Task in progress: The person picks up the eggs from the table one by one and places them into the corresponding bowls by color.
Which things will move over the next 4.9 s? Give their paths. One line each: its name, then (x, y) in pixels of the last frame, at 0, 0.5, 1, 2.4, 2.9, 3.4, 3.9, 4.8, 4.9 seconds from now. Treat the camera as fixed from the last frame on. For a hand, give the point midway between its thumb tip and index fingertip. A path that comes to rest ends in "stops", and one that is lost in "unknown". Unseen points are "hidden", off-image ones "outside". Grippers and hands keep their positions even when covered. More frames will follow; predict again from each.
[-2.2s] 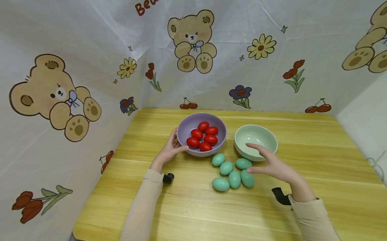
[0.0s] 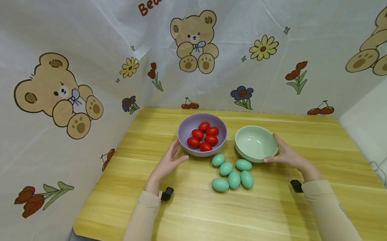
mint green egg: (220, 185) (220, 185) (220, 185) (223, 169) (232, 149) (244, 141) (252, 137) (254, 144) (254, 144)
left hand: (185, 147) (206, 168) (223, 182) (228, 170) (237, 149) (251, 142) (257, 137) (255, 146) (255, 146)

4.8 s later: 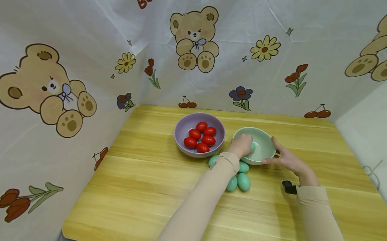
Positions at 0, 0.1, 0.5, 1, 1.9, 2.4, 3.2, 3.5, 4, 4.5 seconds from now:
left hand: (254, 148) (253, 148) (253, 148) (256, 140) (223, 163) (222, 163) (218, 164) stops

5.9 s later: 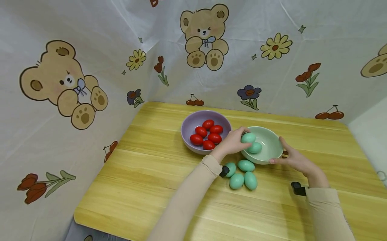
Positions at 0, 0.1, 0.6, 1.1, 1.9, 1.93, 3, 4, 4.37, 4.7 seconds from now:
mint green egg: (248, 138) (249, 138) (256, 140) (256, 140) (258, 146) (258, 146) (255, 147) stops
left hand: (254, 138) (256, 138) (262, 140) (259, 139) (259, 146) (259, 147) (262, 143) (249, 149) (242, 154) (238, 165)

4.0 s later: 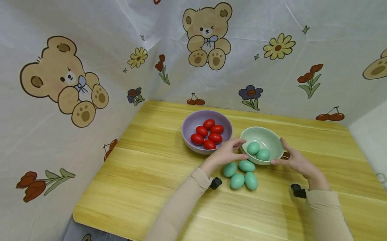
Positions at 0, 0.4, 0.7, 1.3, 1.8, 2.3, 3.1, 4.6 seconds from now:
mint green egg: (230, 169) (230, 169) (230, 169) (230, 169) (230, 169) (230, 169) (229, 167) (249, 142)
left hand: (250, 149) (243, 155) (240, 165) (235, 169) (235, 170) (236, 172) (234, 168) (254, 142)

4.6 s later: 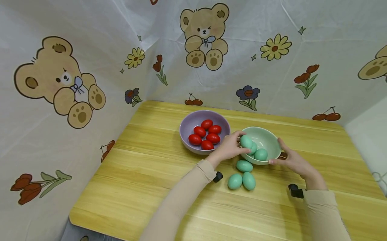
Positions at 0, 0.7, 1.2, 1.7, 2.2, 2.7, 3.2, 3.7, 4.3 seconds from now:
mint green egg: (246, 142) (253, 145) (257, 148) (260, 147) (258, 149) (257, 152) stops
left hand: (252, 142) (259, 146) (264, 148) (265, 148) (262, 149) (261, 152) (264, 149) (263, 142) (254, 151)

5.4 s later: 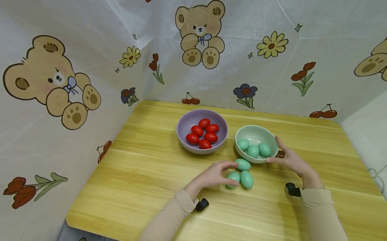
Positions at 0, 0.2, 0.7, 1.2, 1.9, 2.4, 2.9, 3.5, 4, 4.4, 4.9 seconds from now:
mint green egg: (233, 179) (233, 179) (233, 179) (233, 179) (233, 179) (232, 179) (232, 174) (235, 160) (242, 146) (247, 139) (251, 135)
left hand: (242, 175) (241, 175) (241, 178) (242, 180) (242, 182) (241, 180) (240, 174) (243, 159) (249, 145) (255, 137) (258, 133)

